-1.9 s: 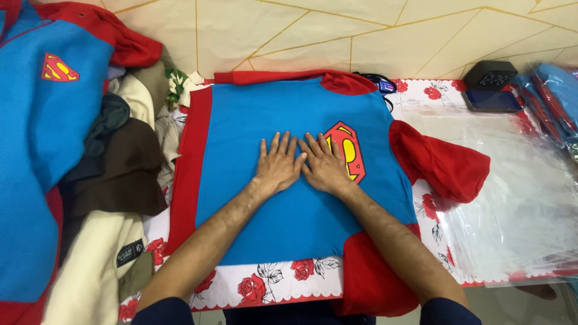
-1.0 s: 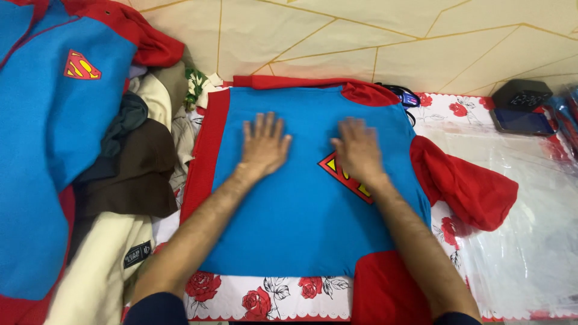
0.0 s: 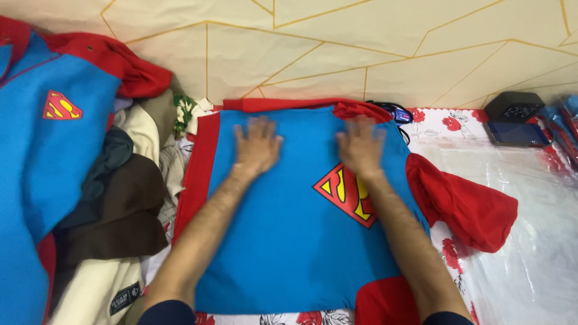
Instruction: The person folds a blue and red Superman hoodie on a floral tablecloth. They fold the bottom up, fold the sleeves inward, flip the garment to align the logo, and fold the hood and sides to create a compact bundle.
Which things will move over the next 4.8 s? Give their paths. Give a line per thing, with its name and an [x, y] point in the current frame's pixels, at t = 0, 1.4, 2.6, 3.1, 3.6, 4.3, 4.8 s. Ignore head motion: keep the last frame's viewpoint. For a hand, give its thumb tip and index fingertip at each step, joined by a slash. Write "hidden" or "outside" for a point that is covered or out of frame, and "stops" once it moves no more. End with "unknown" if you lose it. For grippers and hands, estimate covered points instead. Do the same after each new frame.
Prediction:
left hand: [280, 137]/[274, 123] [302, 149]/[292, 134] [264, 155]/[254, 139] [288, 166]/[283, 148] [261, 165]/[255, 149] [298, 196]/[295, 175] [263, 199]/[256, 179]
right hand: [340, 135]/[348, 118] [321, 153]/[328, 134] [351, 159]/[363, 141] [332, 166]/[334, 150] [382, 165]/[389, 154] [326, 192]/[328, 172] [384, 199]/[390, 181]

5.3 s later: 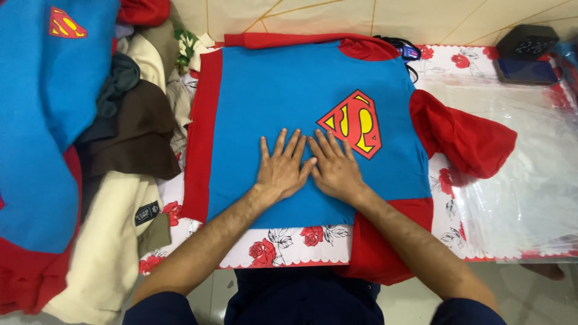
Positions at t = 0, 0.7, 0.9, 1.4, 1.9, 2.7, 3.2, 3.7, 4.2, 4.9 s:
left hand: [315, 161]/[305, 138] [249, 166]/[244, 144] [248, 171]/[237, 148] [287, 198]/[289, 170] [250, 188]/[252, 164] [405, 129]/[401, 122] [424, 133]/[428, 121] [425, 127]/[429, 122] [424, 128]/[428, 124] [425, 128]/[425, 125]
right hand: [312, 164]/[309, 139] [375, 159]/[379, 141] [363, 164]/[371, 142] [328, 189]/[326, 163] [379, 176]/[381, 155] [492, 40]/[482, 50] [488, 94]/[483, 103] [437, 143]/[445, 122] [462, 116]/[456, 112] [448, 121]/[453, 123]

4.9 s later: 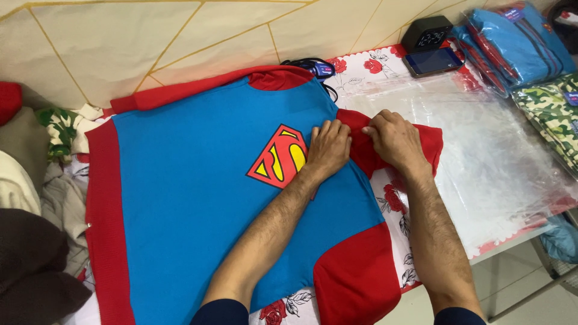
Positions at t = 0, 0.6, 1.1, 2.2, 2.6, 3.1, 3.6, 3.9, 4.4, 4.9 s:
left hand: [349, 138]/[348, 135] [346, 139]/[348, 135] [350, 139]/[355, 133] [353, 140]/[353, 135] [346, 136]/[352, 133] [347, 133]/[350, 134] [353, 133]/[351, 133] [360, 139]/[360, 133] [364, 138]/[361, 133] [355, 131]/[358, 129]
right hand: [366, 129]/[371, 129] [366, 140]/[364, 125] [366, 136]/[368, 131] [362, 138]/[364, 137] [377, 138]/[372, 134] [377, 138]/[375, 130] [377, 138]/[376, 132] [377, 139]/[377, 135] [374, 140]/[377, 137] [370, 139]/[372, 134]

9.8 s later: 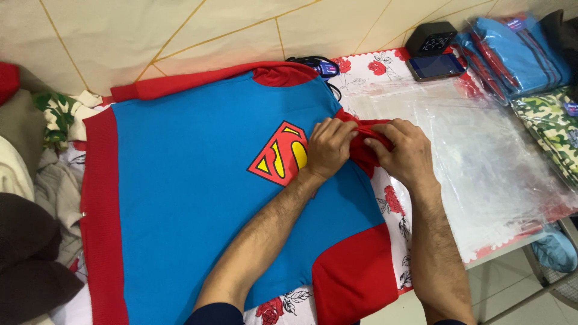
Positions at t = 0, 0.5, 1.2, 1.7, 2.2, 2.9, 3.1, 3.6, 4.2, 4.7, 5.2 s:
left hand: [358, 131]/[357, 127] [360, 132]/[361, 129] [365, 137]/[363, 127] [366, 139]/[368, 128] [368, 139]/[369, 131] [361, 132]/[361, 129] [367, 137]/[365, 128] [363, 134]/[360, 128] [330, 115]/[339, 109] [291, 113]/[299, 108] [319, 173]/[311, 142]
right hand: [370, 139]/[374, 132] [371, 136]/[374, 132] [373, 136]/[374, 135] [373, 136]/[377, 133] [374, 134]/[376, 134] [370, 137]/[375, 132] [369, 135]/[374, 133] [371, 137]/[375, 133] [368, 145]/[382, 107] [367, 140]/[362, 124] [356, 152]/[345, 129]

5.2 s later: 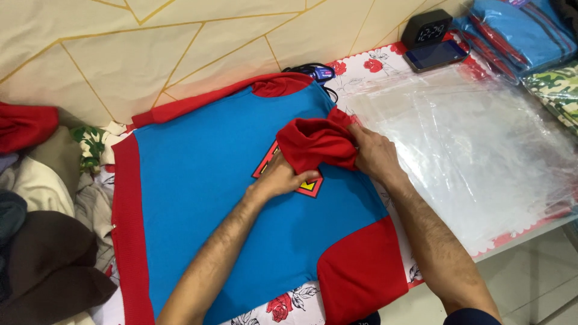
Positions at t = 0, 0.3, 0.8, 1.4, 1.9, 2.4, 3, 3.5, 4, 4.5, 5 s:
left hand: [320, 173]/[311, 144] [286, 168]/[296, 159] [312, 125]/[314, 125] [335, 107]/[330, 113] [321, 132]/[315, 139] [297, 127]/[291, 125] [289, 132]/[287, 126] [300, 137]/[292, 126] [309, 167]/[331, 155] [325, 140]/[340, 125] [339, 142]/[341, 121]
right hand: [357, 150]/[344, 129] [361, 148]/[355, 138] [368, 145]/[356, 138] [388, 162]/[376, 157] [384, 154]/[368, 139] [382, 161]/[361, 158] [318, 110]/[313, 109] [356, 119]/[359, 115] [371, 170]/[376, 171] [365, 169]/[370, 168] [367, 157]/[367, 158]

